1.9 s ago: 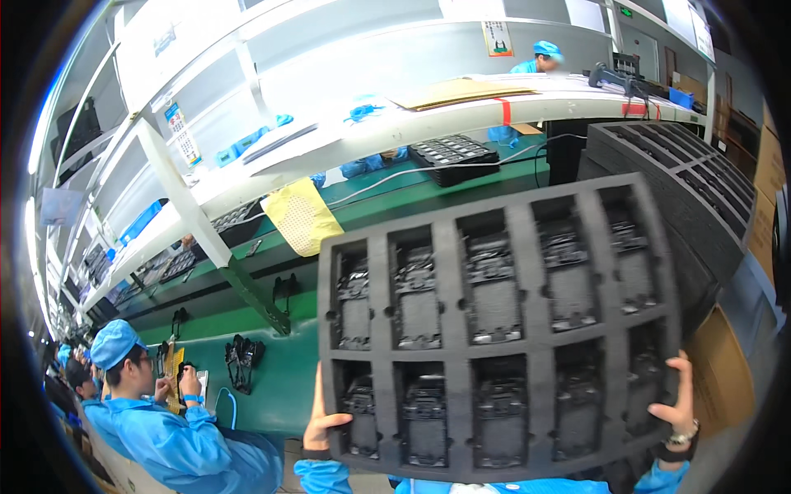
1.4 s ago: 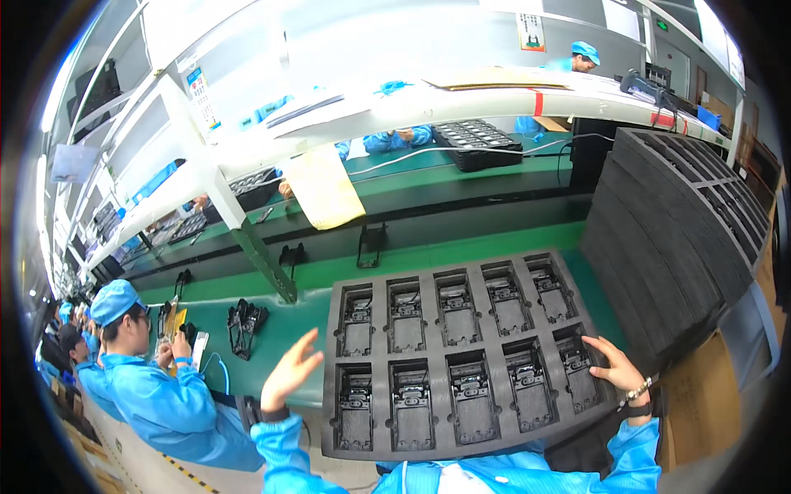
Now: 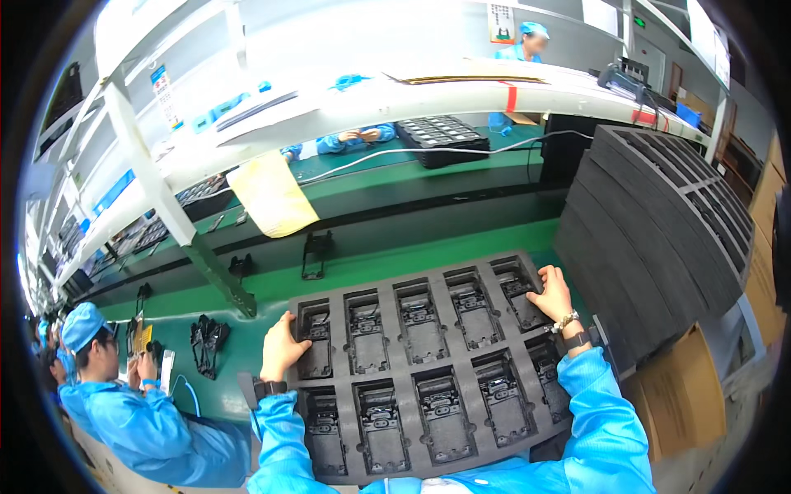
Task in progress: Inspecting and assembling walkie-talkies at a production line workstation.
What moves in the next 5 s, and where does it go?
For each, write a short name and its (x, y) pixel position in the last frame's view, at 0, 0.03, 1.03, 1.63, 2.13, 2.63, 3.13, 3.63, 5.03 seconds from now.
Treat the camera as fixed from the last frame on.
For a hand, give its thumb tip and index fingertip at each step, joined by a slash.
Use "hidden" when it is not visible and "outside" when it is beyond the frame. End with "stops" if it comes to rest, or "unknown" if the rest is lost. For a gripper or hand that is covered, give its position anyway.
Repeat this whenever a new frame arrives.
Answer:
black plastic housing frame: (315, 342) (315, 342) (315, 342) (315, 342) (315, 342) (315, 342) (315, 342) (316, 335) (365, 304)
black plastic housing frame: (519, 295) (519, 295) (519, 295) (519, 295) (519, 295) (519, 295) (519, 295) (525, 293) (406, 288)
left hand: (308, 344)/(291, 314) (307, 344)/(288, 311) (310, 349)/(294, 315) (311, 346)/(295, 312) (310, 347)/(296, 312) (307, 348)/(292, 313) (305, 348)/(294, 313) (299, 328)/(294, 307) (343, 294)/(376, 285)
right hand: (530, 296)/(541, 275) (528, 297)/(541, 275) (538, 294)/(544, 277) (541, 292)/(545, 276) (538, 292)/(543, 278) (534, 293)/(540, 278) (532, 295)/(544, 277) (537, 293)/(542, 288) (414, 300)/(408, 273)

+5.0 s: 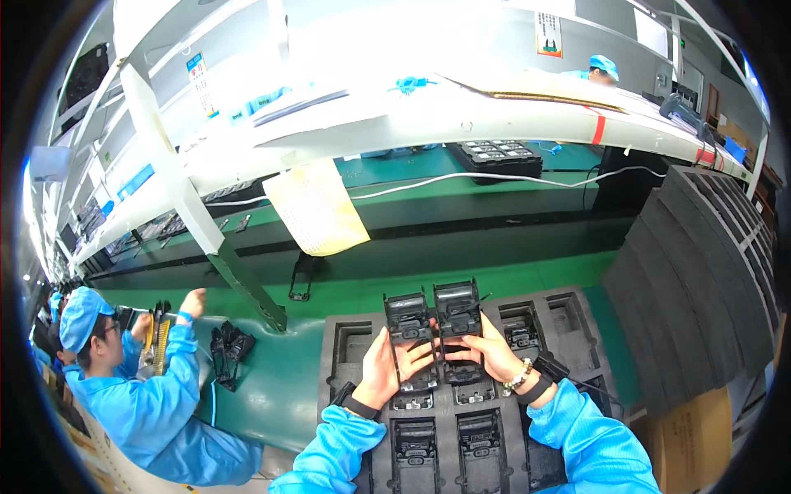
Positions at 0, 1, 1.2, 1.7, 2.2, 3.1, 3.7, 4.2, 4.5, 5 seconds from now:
black plastic housing frame: (460, 329) (452, 331) (451, 334) (450, 332) (465, 322) (461, 316) (455, 322) (454, 323) (457, 322) (477, 326)
left hand: (385, 324)/(421, 316) (424, 354)/(384, 310) (434, 361)/(388, 308) (436, 367)/(390, 310) (384, 331)/(408, 330) (400, 333)/(400, 323) (398, 334)/(396, 322) (396, 336)/(394, 321) (395, 335)/(398, 321) (388, 332)/(393, 317)
right hand: (462, 336)/(457, 305) (466, 335)/(454, 313) (450, 354)/(454, 314) (447, 368)/(453, 312) (475, 316)/(450, 312) (480, 312)/(460, 313) (475, 317)/(452, 319) (474, 317)/(452, 321) (477, 316)/(456, 319) (477, 312)/(444, 329)

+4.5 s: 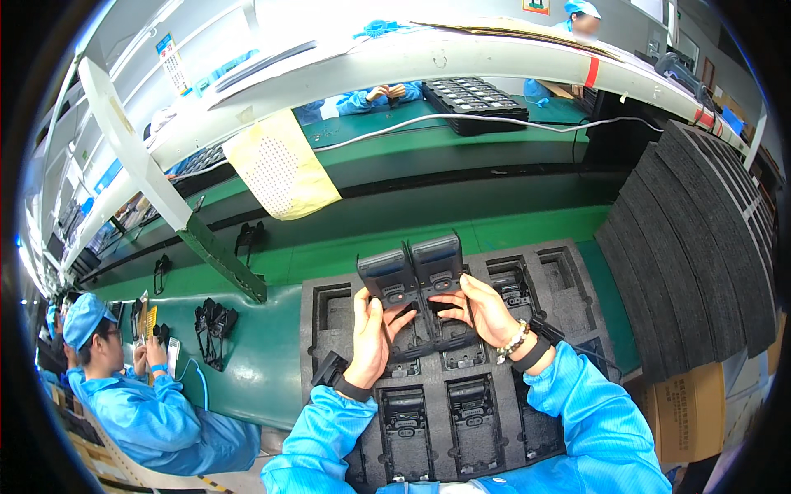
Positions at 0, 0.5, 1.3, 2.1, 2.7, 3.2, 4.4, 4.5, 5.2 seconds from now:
black plastic housing frame: (395, 298) (392, 300) (412, 298) (398, 217) (359, 251) stops
black plastic housing frame: (442, 283) (465, 287) (449, 277) (453, 274) (451, 266) (502, 208) (491, 221) stops
left hand: (376, 299)/(379, 284) (369, 297)/(373, 280) (378, 296)/(391, 281) (395, 235)/(364, 204) (403, 248)/(398, 249) (407, 249)/(402, 256) unknown
right hand: (464, 275)/(442, 279) (464, 271)/(430, 290) (446, 284)/(430, 275) (440, 275)/(425, 283) (458, 257)/(431, 263) (501, 205)/(498, 203) (453, 273)/(452, 248) (454, 272)/(453, 247) unknown

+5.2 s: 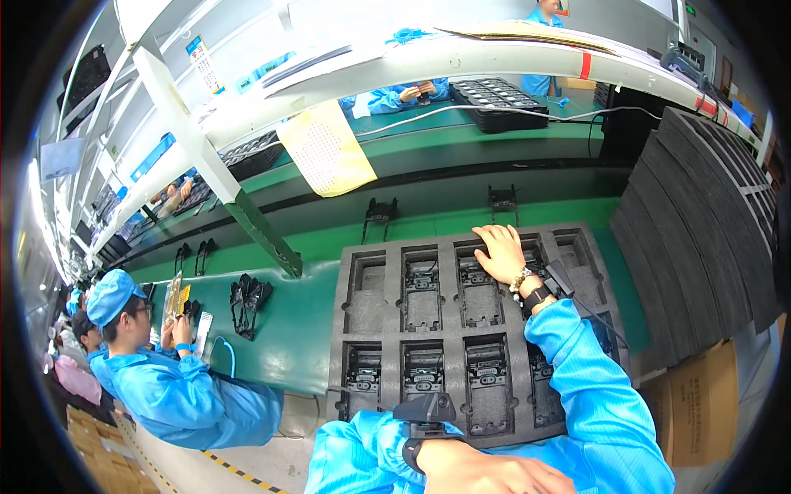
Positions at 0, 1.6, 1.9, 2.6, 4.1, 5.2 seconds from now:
black plastic housing frame: (421, 291) (421, 291) (421, 291) (421, 291) (420, 289) (415, 273)
black plastic housing frame: (531, 261) (531, 261) (531, 261) (531, 261) (530, 278) (466, 253)
left hand: outside outside outside outside (402, 282)/(404, 269) (415, 273)/(425, 251)

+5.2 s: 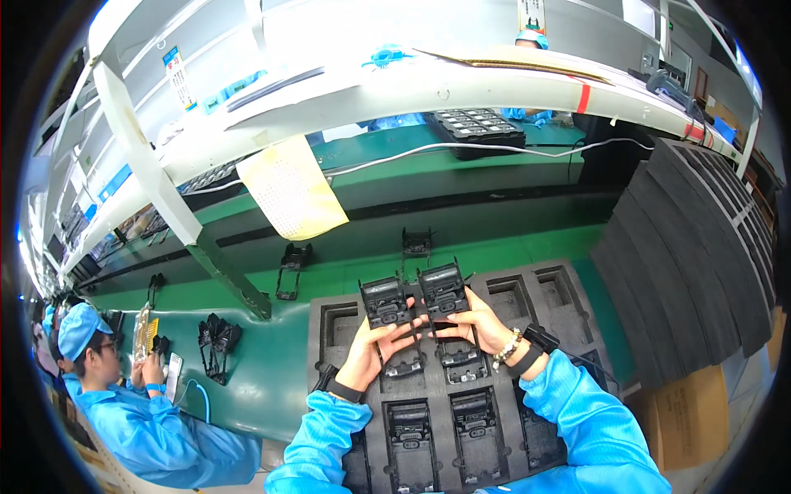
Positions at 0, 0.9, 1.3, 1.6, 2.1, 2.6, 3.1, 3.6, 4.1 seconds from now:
black plastic housing frame: (391, 321) (396, 324) (395, 325) (396, 325) (396, 326) (395, 328) (396, 329) (373, 321) (386, 315)
black plastic housing frame: (447, 306) (445, 311) (444, 311) (443, 311) (442, 301) (438, 316) (436, 318) (449, 305) (442, 299)
left hand: (391, 323)/(400, 297) (369, 309)/(407, 302) (370, 312)/(406, 304) (370, 313)/(407, 304) (370, 311)/(404, 301) (406, 327)/(380, 300) (404, 324)/(377, 300) (366, 311)/(394, 310) (373, 311)/(381, 304)
right hand: (448, 315)/(442, 283) (466, 293)/(429, 295) unknown

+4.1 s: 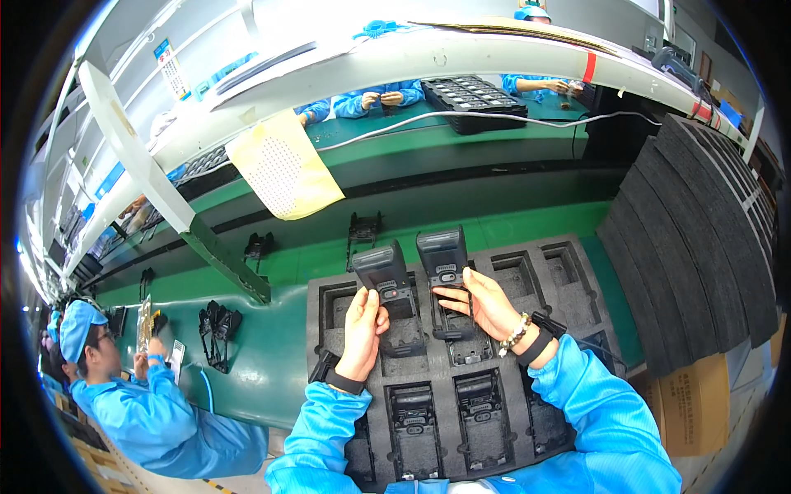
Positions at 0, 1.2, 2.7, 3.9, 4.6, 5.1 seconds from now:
black plastic housing frame: (388, 295) (393, 291) (399, 294) (394, 301) (385, 336) (379, 284)
black plastic housing frame: (446, 278) (455, 277) (438, 293) (446, 287) (442, 341) (473, 239)
left hand: (374, 292)/(383, 284) (389, 302)/(379, 274) (412, 329)/(380, 271) (402, 335)/(393, 283) (405, 363)/(390, 312) (371, 288)/(390, 284)
right hand: (468, 268)/(444, 271) (464, 269)/(438, 289) (434, 323)/(430, 284) (441, 332)/(450, 264) (448, 344)/(438, 302) (486, 220)/(454, 228)

